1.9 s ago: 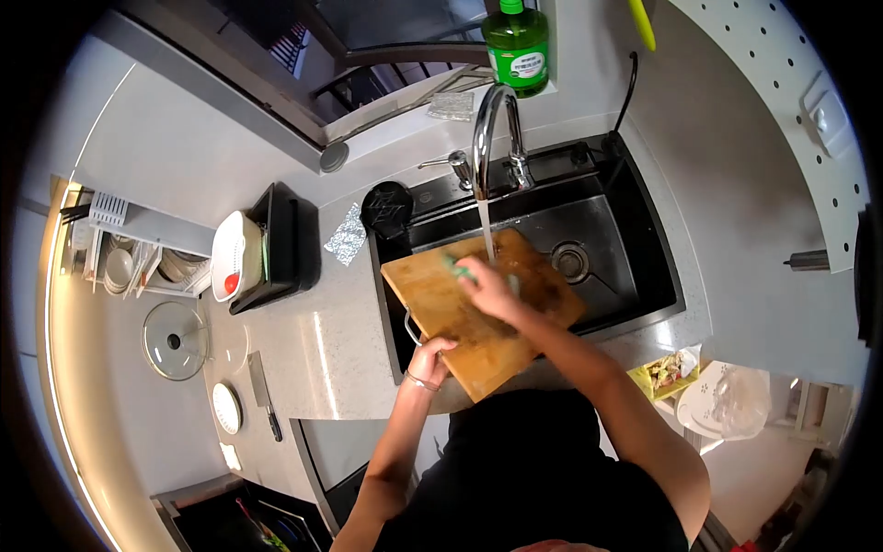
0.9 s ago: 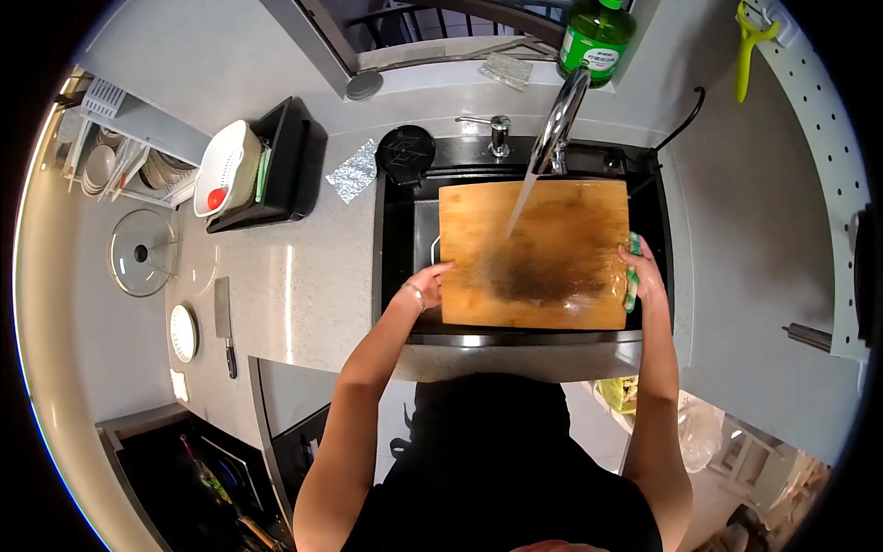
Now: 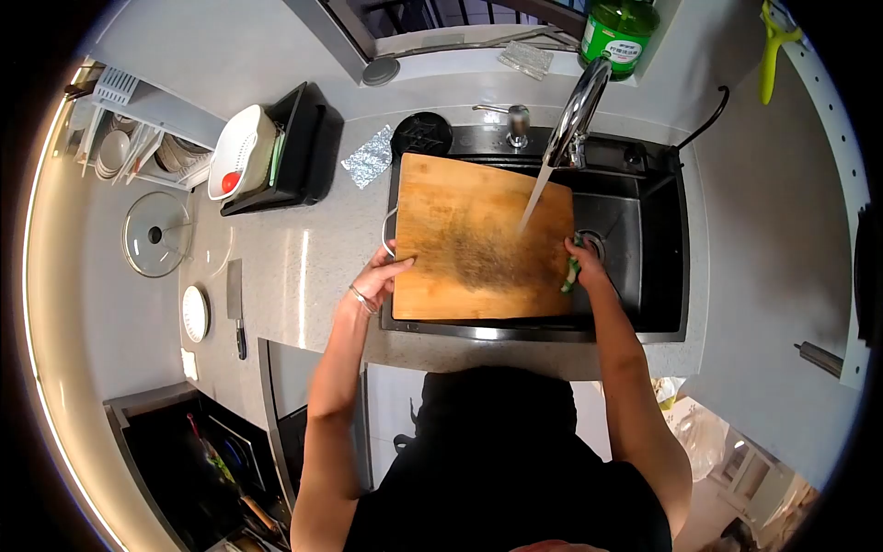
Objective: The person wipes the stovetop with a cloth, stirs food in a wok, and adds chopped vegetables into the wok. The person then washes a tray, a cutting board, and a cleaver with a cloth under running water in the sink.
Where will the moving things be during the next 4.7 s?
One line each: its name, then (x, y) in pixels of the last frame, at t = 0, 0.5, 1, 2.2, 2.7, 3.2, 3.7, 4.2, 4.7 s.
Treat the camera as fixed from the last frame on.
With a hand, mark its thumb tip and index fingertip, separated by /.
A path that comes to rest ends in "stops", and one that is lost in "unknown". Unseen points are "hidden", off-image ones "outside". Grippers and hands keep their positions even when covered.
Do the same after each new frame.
wooden cutting board: (480, 241) (498, 256) (492, 265) (510, 259) (491, 261) (340, 294) (334, 267) stops
green and white striped cloth: (571, 268) (548, 233) (471, 199) (566, 318) (544, 335) (547, 276) (520, 239) (504, 232) (518, 232)
cleaver with black handle: (236, 302) (236, 302) (236, 302) (236, 302) (236, 302) (236, 302) (236, 302) (242, 304) (307, 276)
left hand: (410, 261)/(410, 243) (458, 292)/(472, 271) (434, 305)/(447, 277) (395, 302)/(369, 278) (424, 310)/(442, 294) (281, 361)/(289, 331) (271, 306)/(277, 308) (249, 334)/(244, 330) (293, 328)/(290, 324)
right hand: (567, 238)/(580, 237) (547, 247)/(550, 230) (473, 203)/(473, 184) (575, 276)/(569, 268) (565, 296)/(557, 287) (566, 254)/(552, 252) (530, 208)/(516, 212) (527, 210)/(520, 213) (536, 215)/(532, 212)

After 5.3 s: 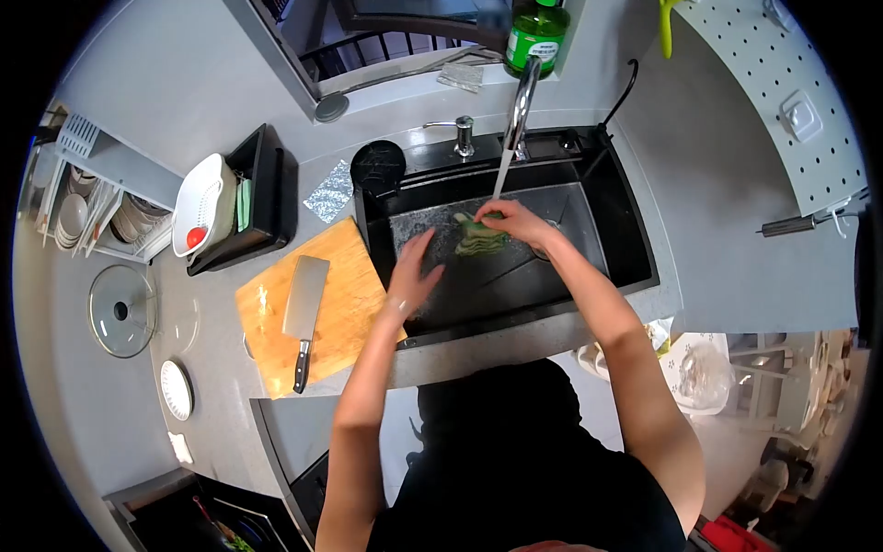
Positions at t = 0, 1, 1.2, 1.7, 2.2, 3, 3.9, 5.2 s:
green and white striped cloth: (479, 235) (474, 265) (486, 254) (480, 222) (485, 230) (471, 254) (632, 274) (454, 330)
left hand: (439, 267)/(434, 233) (463, 227)/(481, 237) (473, 224)/(491, 241) (482, 214)/(493, 215) (488, 232)/(494, 234) (475, 275)/(456, 258) (420, 312)/(416, 292) (306, 361)/(298, 349)
right hand: (484, 222)/(478, 221) (484, 260)/(475, 250) (501, 250)/(492, 240) (502, 160)/(502, 158) (474, 209)/(456, 195) (475, 229)/(467, 237) (620, 281)/(633, 274) (461, 345)/(458, 333)

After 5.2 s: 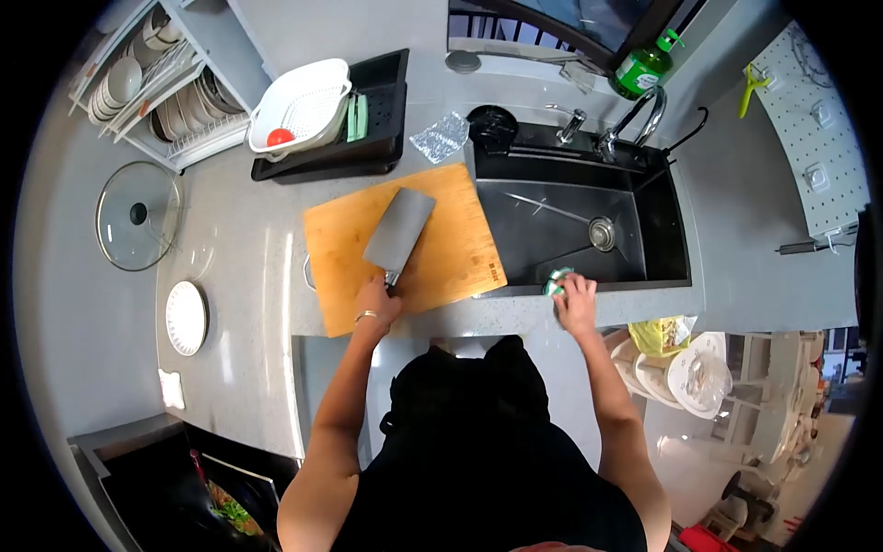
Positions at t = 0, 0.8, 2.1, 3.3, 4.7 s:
green and white striped cloth: (557, 283) (609, 176) (615, 217) (583, 209) (574, 224)
cleaver with black handle: (397, 239) (561, 211) (515, 227) (384, 242) (384, 242)
left hand: (391, 295)/(383, 282) (544, 257)/(543, 242) (523, 277)/(518, 250) (565, 186)/(571, 198) (580, 241)/(575, 238)
right hand: (560, 297)/(562, 286) (604, 168)/(608, 144) (616, 206)/(611, 203) (609, 210)/(607, 200) (562, 192)/(558, 205)

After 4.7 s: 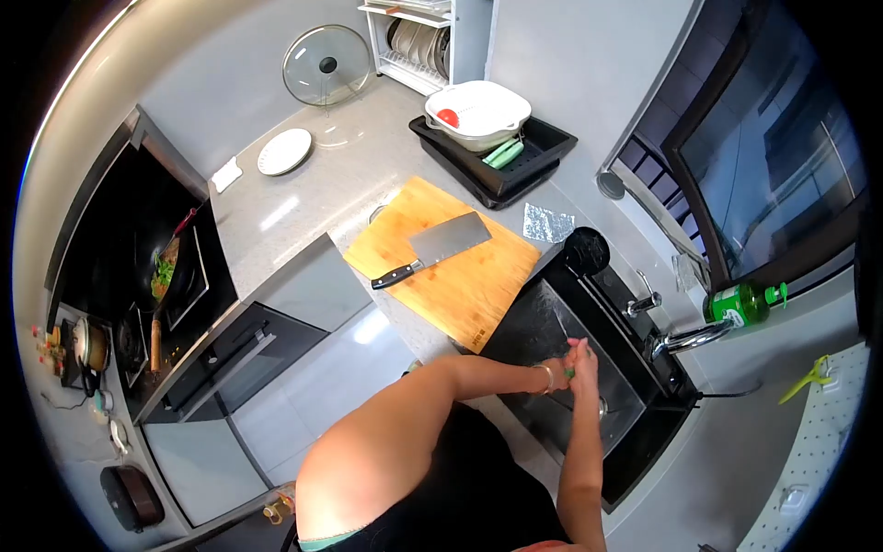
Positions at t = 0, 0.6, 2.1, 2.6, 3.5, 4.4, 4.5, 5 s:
green and white striped cloth: (570, 370) (553, 366) (539, 342) (535, 371) (570, 360) (608, 386) (603, 359) (582, 356)
cleaver with black handle: (437, 247) (437, 247) (437, 247) (445, 242) (566, 368) (558, 337) (563, 336) (562, 324)
left hand: (562, 386)/(561, 382) (538, 379)/(546, 353) (518, 320)/(520, 300) (414, 284)/(412, 261) (509, 376)/(515, 363) (524, 360)/(525, 356) (536, 351)/(532, 358) (533, 330)/(533, 343)
right hand: (584, 338)/(572, 344) (572, 357)/(560, 357) (555, 368)/(569, 350) (576, 370)/(563, 356) (561, 354)/(562, 351) (617, 383)/(615, 377) (605, 365)/(609, 356) (570, 376)/(582, 363)

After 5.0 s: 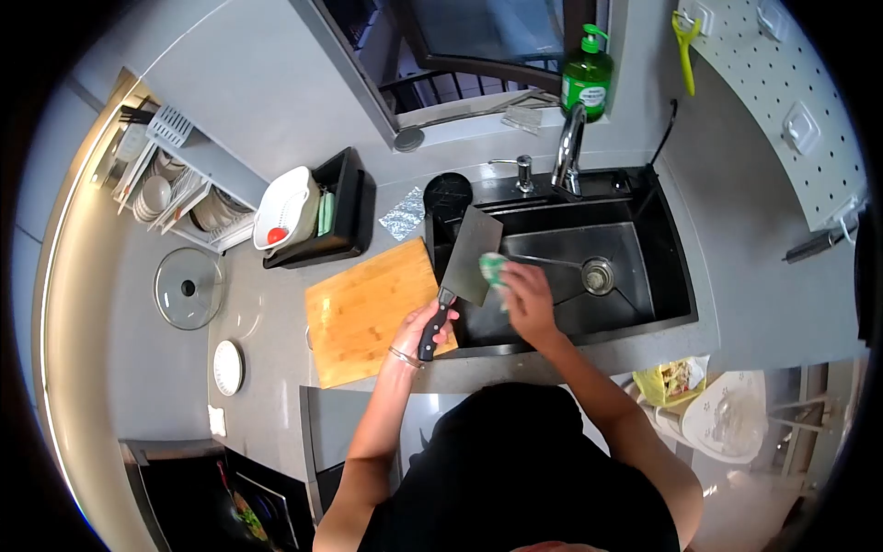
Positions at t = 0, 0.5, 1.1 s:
green and white striped cloth: (494, 272) (522, 244) (527, 284)
cleaver with black handle: (466, 268) (490, 294) (459, 258)
left hand: (437, 301)/(453, 306) (441, 325)/(461, 329) (435, 307)/(452, 319)
right hand: (505, 294)/(500, 276) (528, 225)/(514, 234) (549, 264)/(532, 260)

